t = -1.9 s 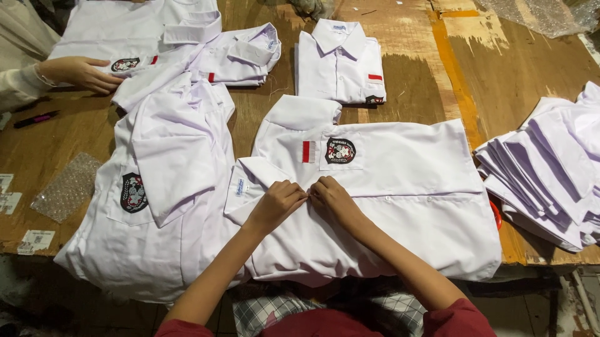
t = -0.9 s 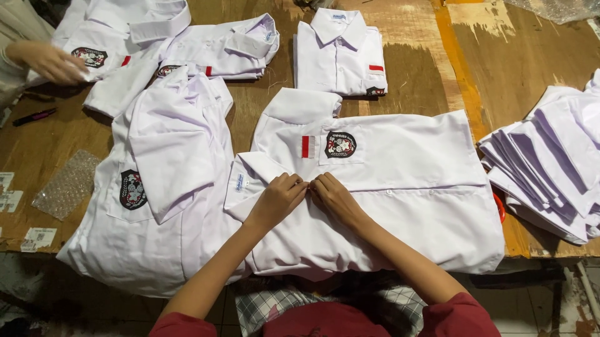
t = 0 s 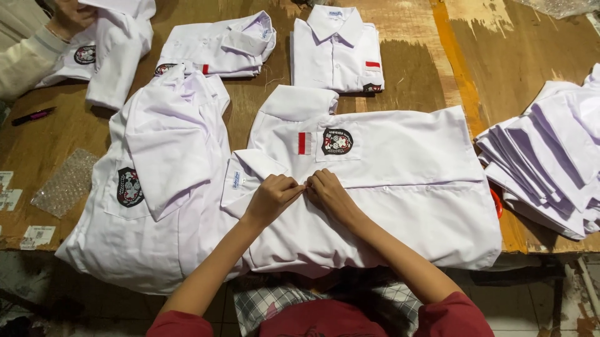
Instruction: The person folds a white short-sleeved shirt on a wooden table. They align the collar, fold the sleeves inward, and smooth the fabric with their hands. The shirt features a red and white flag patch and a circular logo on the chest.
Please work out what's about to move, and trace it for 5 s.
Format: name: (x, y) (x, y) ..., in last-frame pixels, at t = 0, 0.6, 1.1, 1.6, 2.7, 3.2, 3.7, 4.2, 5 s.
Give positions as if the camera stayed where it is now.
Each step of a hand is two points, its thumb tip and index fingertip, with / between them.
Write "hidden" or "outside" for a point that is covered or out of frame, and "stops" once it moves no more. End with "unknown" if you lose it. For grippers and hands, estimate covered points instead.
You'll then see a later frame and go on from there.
left hand: (301, 188)/(299, 192) (301, 187)/(303, 182) (302, 186)/(304, 166) (303, 187)/(305, 166) (316, 181)/(315, 161) (335, 188)/(338, 161) (343, 190)/(349, 174) (341, 188)/(336, 187) (340, 187)/(335, 186)
right hand: (310, 187)/(310, 187) (310, 188)/(310, 186) (352, 191)/(345, 174) (404, 197)/(399, 176) (332, 187)/(326, 185) (379, 200)/(374, 184) (418, 197)/(417, 192) (348, 190)/(353, 187) (351, 190)/(351, 188)

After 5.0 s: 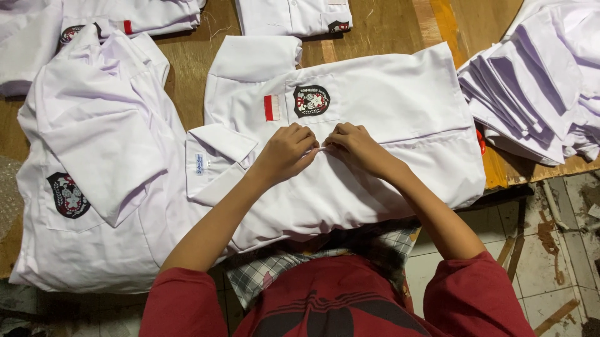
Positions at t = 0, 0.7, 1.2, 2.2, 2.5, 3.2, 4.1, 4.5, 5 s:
left hand: (317, 149)/(311, 149) (321, 150)/(317, 148) (321, 149)/(316, 151) (323, 149)/(314, 150) (321, 148)/(317, 148) (321, 151)/(316, 151) (322, 148)/(321, 145) (322, 152)/(322, 148) (302, 135)/(314, 118)
right hand: (329, 151)/(329, 148) (329, 153)/(331, 147) (328, 149)/(327, 146) (331, 146)/(329, 146) (330, 147)/(327, 144) (333, 150)/(328, 147) (329, 149)/(329, 153) (335, 154)/(331, 153) (368, 149)/(357, 132)

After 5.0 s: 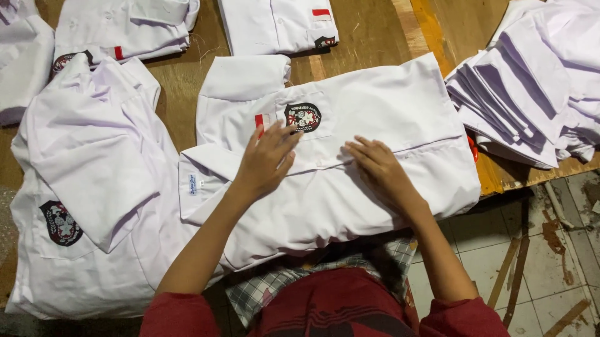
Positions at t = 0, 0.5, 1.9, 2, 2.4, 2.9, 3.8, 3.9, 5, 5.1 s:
left hand: (291, 152)/(302, 135) (285, 152)/(291, 128) stops
right hand: (358, 163)/(346, 147) (372, 160)/(370, 147) (363, 159)/(361, 156) (361, 159)/(361, 156) (357, 164)/(358, 157) (361, 165)/(360, 157) (367, 162)/(363, 155) (365, 162)/(362, 155) (363, 155)/(363, 159) (366, 154)/(363, 159)

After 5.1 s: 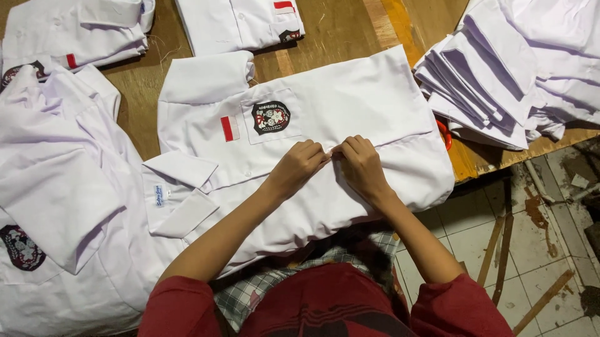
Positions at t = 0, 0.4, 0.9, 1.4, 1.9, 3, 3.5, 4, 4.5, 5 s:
left hand: (327, 156)/(321, 161) (330, 156)/(324, 152) (329, 155)/(324, 151) (331, 157)/(329, 146) (328, 166)/(327, 133) (362, 183)/(373, 161) (368, 180)/(376, 155) stops
right hand: (340, 149)/(336, 154) (336, 154)/(335, 151) (337, 147)/(335, 149) (341, 157)/(337, 146) (381, 154)/(378, 128) (385, 144)/(382, 142) (384, 143)/(380, 140) (383, 148)/(386, 144) stops

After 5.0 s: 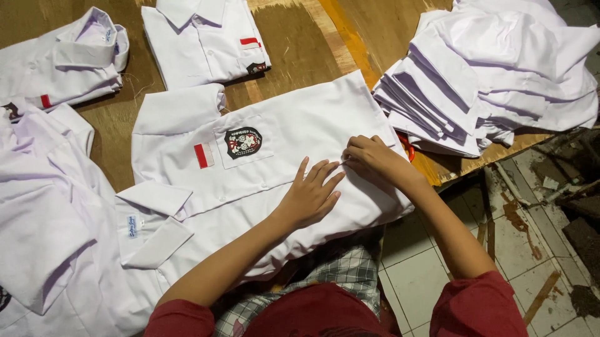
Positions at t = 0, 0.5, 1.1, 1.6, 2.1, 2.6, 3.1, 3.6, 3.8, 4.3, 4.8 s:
left hand: (339, 194)/(344, 175) (339, 193)/(344, 175) (339, 193)/(345, 174) (344, 165)/(340, 158) (343, 161)/(339, 161) (342, 159)/(337, 159) (341, 161)/(338, 162) (341, 161)/(339, 164) (341, 161)/(338, 160) (342, 157)/(340, 154) (346, 178)/(358, 157)
right hand: (351, 166)/(351, 161) (349, 165)/(348, 159) (349, 166)/(348, 160) (358, 162)/(354, 158) (348, 161)/(348, 158) (351, 159)/(349, 156) (350, 161)/(350, 160) (347, 163)/(352, 163) (346, 157)/(349, 157) (346, 157)/(348, 156) (370, 179)/(368, 165)

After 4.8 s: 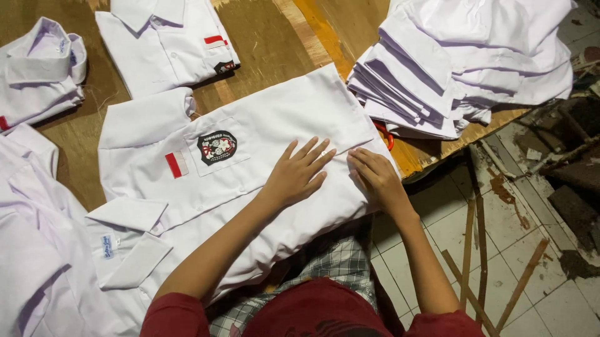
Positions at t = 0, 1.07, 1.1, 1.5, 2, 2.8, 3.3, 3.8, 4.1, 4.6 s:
left hand: (325, 174)/(335, 151) (364, 180)/(380, 157) (364, 180)/(379, 158) (363, 180)/(379, 158) (304, 186)/(305, 154) (207, 212)/(192, 188) (197, 209)/(186, 186) (116, 134)/(104, 128) (110, 143)/(84, 116) (131, 163)/(121, 138)
right hand: (350, 173)/(346, 159) (384, 153)/(388, 149) (385, 152)/(388, 149) (405, 148)/(401, 148) (352, 164)/(348, 148) (264, 143)/(254, 124) (279, 105)/(272, 88) (170, 110)/(181, 107) (161, 96)/(169, 69) (192, 144)/(179, 105)

